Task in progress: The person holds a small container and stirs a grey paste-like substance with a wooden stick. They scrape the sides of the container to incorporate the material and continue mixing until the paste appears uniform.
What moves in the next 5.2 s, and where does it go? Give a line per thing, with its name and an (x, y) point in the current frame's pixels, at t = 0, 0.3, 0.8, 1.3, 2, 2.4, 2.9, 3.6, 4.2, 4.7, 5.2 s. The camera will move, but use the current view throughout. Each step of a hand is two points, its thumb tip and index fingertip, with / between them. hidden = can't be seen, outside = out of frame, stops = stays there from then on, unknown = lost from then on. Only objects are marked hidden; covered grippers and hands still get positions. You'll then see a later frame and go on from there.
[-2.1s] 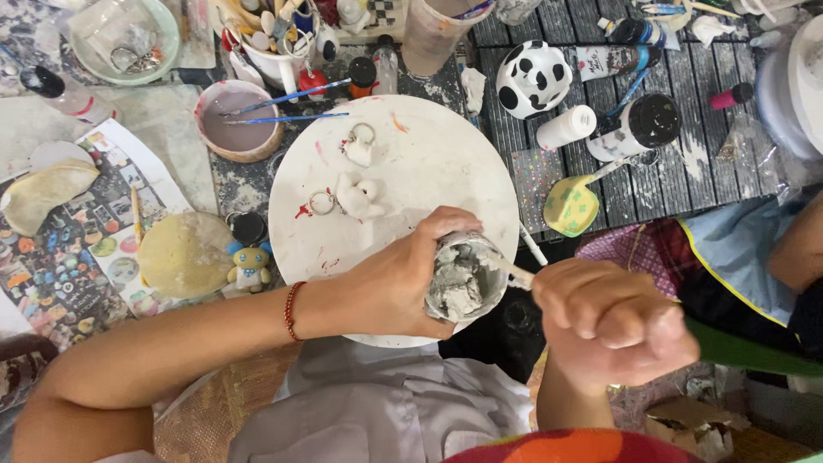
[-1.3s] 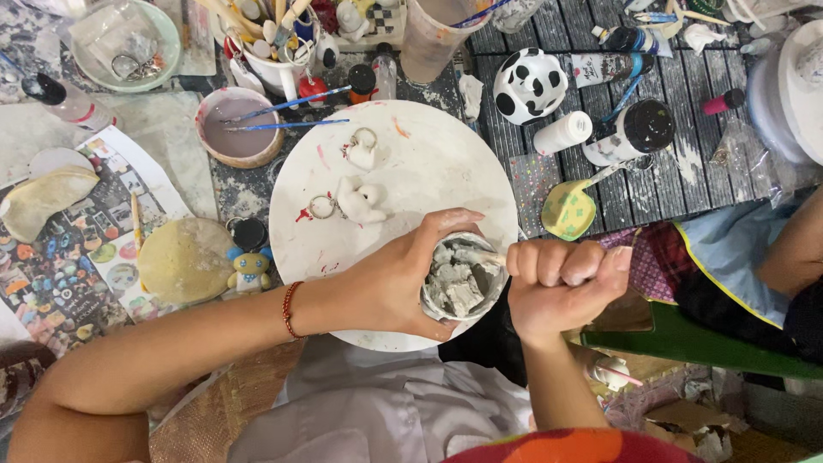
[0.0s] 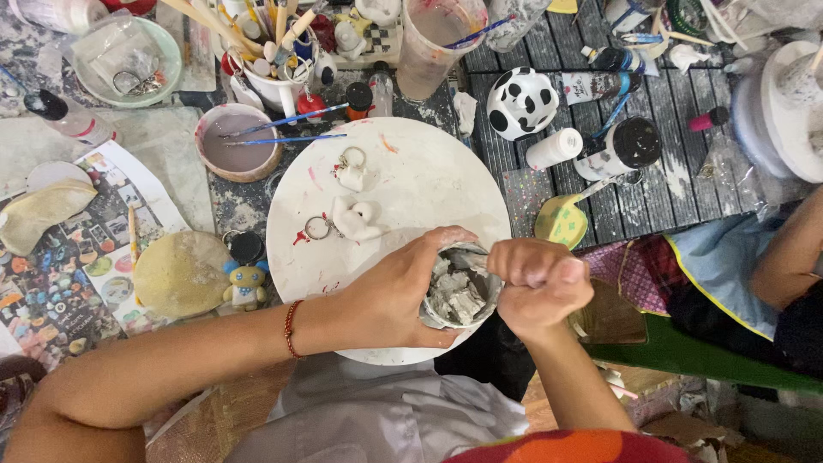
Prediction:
wooden stirring stick: (481, 262) (479, 281) (496, 291) (499, 290) (500, 298) (500, 302) (505, 309) (491, 272) (523, 296) (518, 294) (517, 285)
left hand: (458, 335)/(463, 235) (456, 337)/(462, 233) (455, 337)/(465, 240) (448, 336)/(474, 257) (450, 328)/(461, 242) (460, 334)/(460, 243) (465, 332)/(466, 248) (459, 322)/(457, 233) (464, 331)/(473, 256) (455, 328)/(462, 245) (450, 323)/(465, 236)
right hand: (575, 255)/(540, 284) (516, 279)/(519, 297) (616, 331)/(575, 348) (593, 356)/(561, 350) (485, 275)/(487, 287) (502, 329)/(515, 304) (501, 333)/(511, 317) (514, 305)/(502, 282) (522, 312)/(521, 295) (510, 303)/(513, 290) (501, 293)/(498, 282)

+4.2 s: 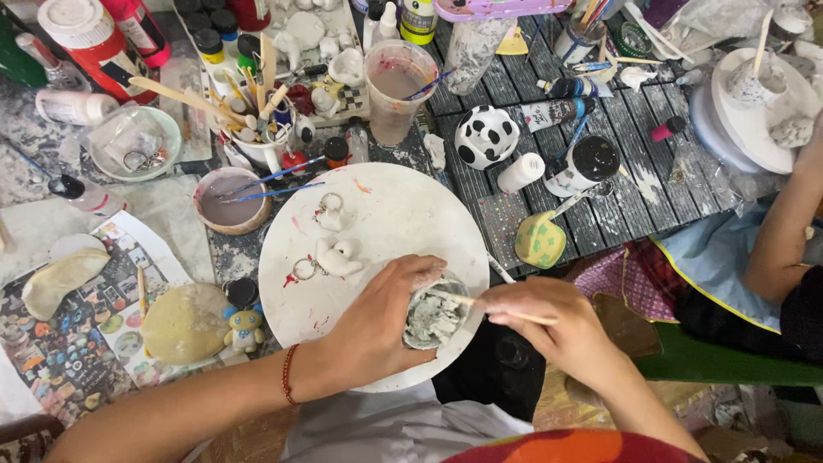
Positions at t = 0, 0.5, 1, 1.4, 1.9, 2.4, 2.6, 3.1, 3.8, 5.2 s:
small cup of grey paste: (436, 313) (433, 308) (430, 301) (428, 293) (426, 288) (427, 285) (429, 285) (433, 291) (428, 285) (432, 283)
wooden stirring stick: (491, 307) (486, 306) (485, 299) (487, 293) (458, 277) (484, 268) (488, 266) (460, 275) (448, 265) (483, 244)
left hand: (443, 349)/(436, 274) (435, 347)/(427, 266) (431, 343)/(429, 259) (434, 336)/(417, 250) (437, 333)/(413, 246) (437, 330)/(413, 244) (437, 330)/(419, 242) (440, 331)/(422, 245) (439, 327)/(416, 245) (440, 322)/(422, 244)
right hand: (494, 324)/(489, 307) (481, 316)/(479, 302) (472, 308)/(467, 297) (479, 295)/(479, 289) (452, 277)/(449, 273) (471, 283)/(477, 267) (474, 273)/(478, 262) (462, 271)/(455, 271) (441, 277)/(443, 265) (470, 256)/(478, 244)

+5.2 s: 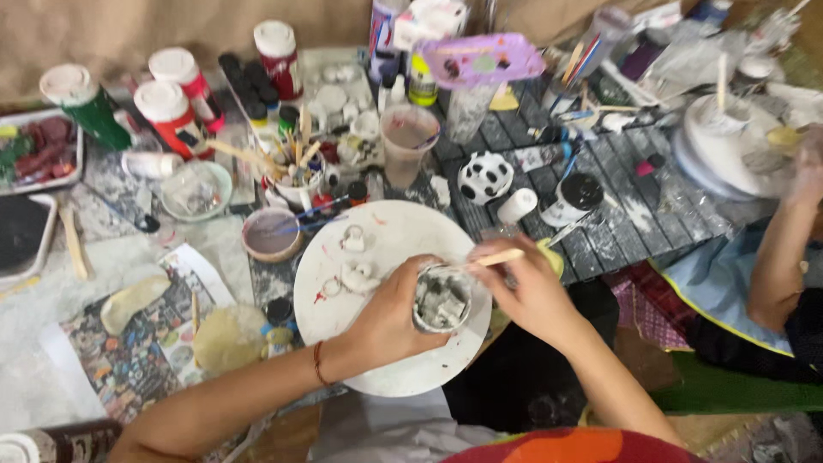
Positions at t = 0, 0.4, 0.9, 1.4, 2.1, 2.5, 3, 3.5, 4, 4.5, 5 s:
small cup of grey paste: (442, 298) (447, 303) (444, 299) (443, 298) (440, 290) (441, 291) (438, 286) (438, 291) (442, 285) (446, 275) (448, 277)
wooden stirring stick: (487, 261) (491, 301) (481, 316) (497, 295) (476, 289) (486, 294) (472, 265) (499, 273) (470, 283) (471, 295) (490, 286)
left hand: (450, 335)/(435, 262) (450, 342)/(443, 263) (444, 333)/(445, 259) (440, 330)/(444, 259) (449, 327)/(438, 256) (448, 329)/(437, 255) (446, 323)/(432, 254) (445, 329)/(434, 256) (446, 325)/(439, 246) (451, 314)/(446, 238) (454, 316)/(444, 241)
right hand: (476, 272)/(483, 261) (479, 300)/(482, 290) (481, 318)/(482, 314) (486, 293)/(485, 285) (467, 293)/(467, 280) (477, 300)/(482, 293) (463, 274)/(471, 270) (479, 267)/(484, 276) (469, 268)/(491, 267) (473, 282)/(493, 287) (495, 291)/(503, 289)

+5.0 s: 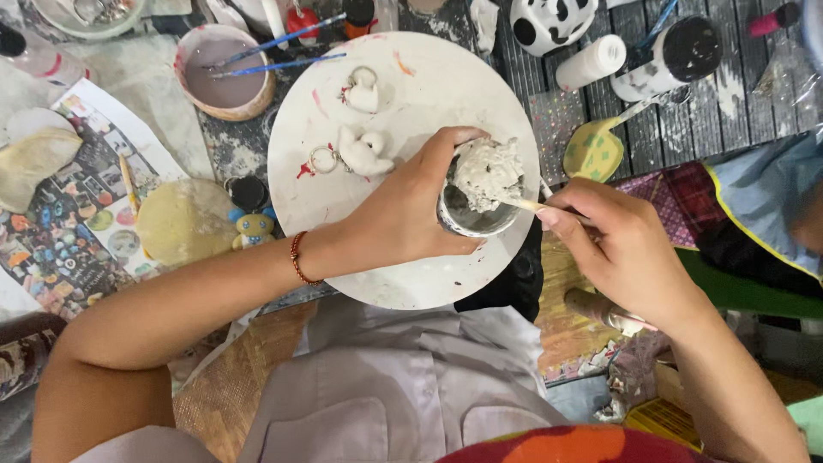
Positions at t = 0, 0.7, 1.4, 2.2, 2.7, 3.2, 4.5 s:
wooden stirring stick: (536, 207) (528, 169) (546, 157) (550, 164) (573, 166) (548, 181) (527, 174)
left hand: (482, 245)/(480, 137) (481, 244)/(479, 135) (474, 248)/(475, 138) (474, 234)/(461, 131) (479, 242)/(476, 134) stops
right hand: (544, 218)/(552, 212) (550, 177)/(567, 166) (608, 153)/(621, 151) (572, 163)/(618, 151) (623, 166)/(660, 171) (572, 177)/(604, 189) (547, 184)/(560, 180)

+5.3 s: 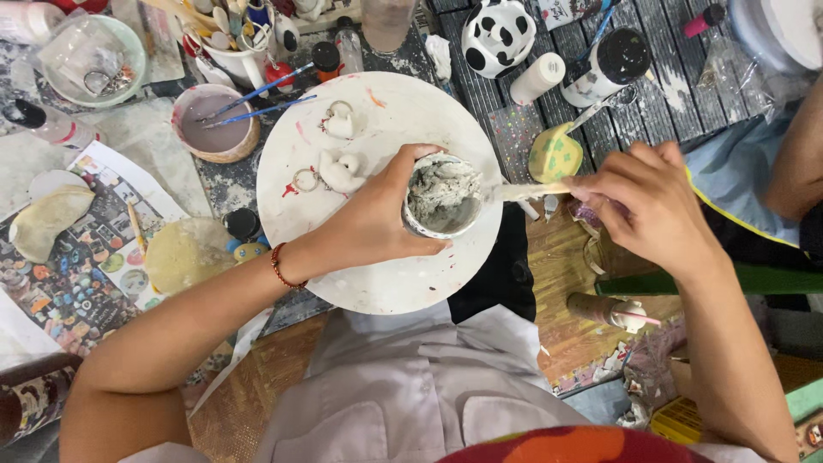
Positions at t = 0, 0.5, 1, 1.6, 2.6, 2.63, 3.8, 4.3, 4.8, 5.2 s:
small cup of grey paste: (444, 195) (441, 196) (439, 194) (439, 197) (433, 203) (434, 202) (442, 196) (449, 212) (539, 308) (537, 290)
wooden stirring stick: (534, 190) (479, 187) (511, 190) (502, 184) hidden hidden (482, 185) (466, 203) (557, 300) (557, 287)
left hand: (446, 248)/(440, 148) (444, 249)/(437, 150) (441, 247)/(435, 147) (441, 248)/(434, 149) (437, 252)/(432, 154) (437, 252)/(432, 154) (448, 243)/(425, 147) (455, 255)/(441, 160) (544, 350)/(539, 264) (538, 320)/(541, 258)
right hand: (586, 202)/(573, 188) (507, 186)/(508, 182) (543, 193)/(544, 191) (540, 183)/(536, 172) (469, 157)/(477, 209) (481, 148)/(485, 205) (666, 182)/(584, 224) (577, 184)/(541, 223) (679, 325)/(631, 347) (618, 304)/(595, 329)

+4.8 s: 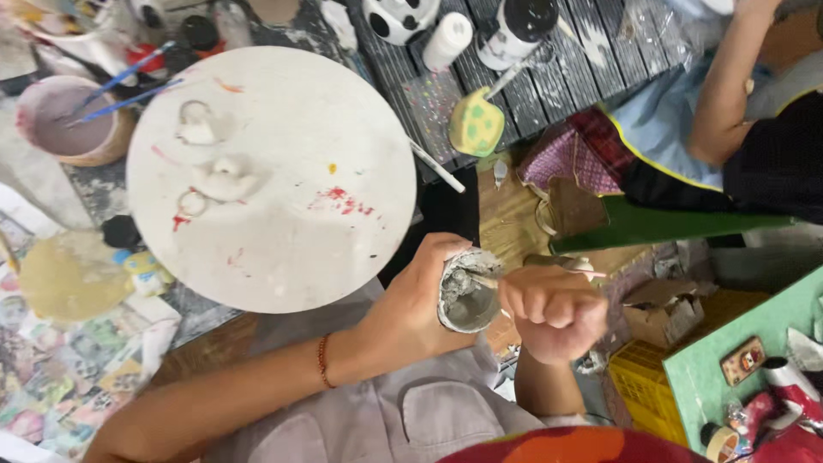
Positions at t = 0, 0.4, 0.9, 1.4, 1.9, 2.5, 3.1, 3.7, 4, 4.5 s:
small cup of grey paste: (471, 291) (481, 268) (480, 254) (475, 249) (471, 250) (476, 248) (476, 250) (479, 252) (474, 248) (474, 247)
wooden stirring stick: (487, 280) (498, 263) (494, 264) (498, 266) (483, 254) (488, 278) (489, 258) hidden hidden hidden
left hand: (481, 334)/(464, 246) (486, 298)/(481, 235) (487, 281)/(480, 227) (482, 277)/(474, 223) (479, 277)/(470, 223) (484, 277)/(471, 224) (482, 274)/(475, 223) (483, 271)/(477, 228) (483, 269)/(472, 226) (473, 273)/(472, 232)
right hand: (603, 292)/(566, 319) (557, 273)/(540, 300) (557, 307)/(524, 319) (581, 312)/(535, 320) (558, 273)/(525, 279) (538, 346)/(509, 332) (566, 273)/(535, 282) (583, 257)/(548, 268) (570, 226)/(536, 236) (467, 277)/(465, 288)

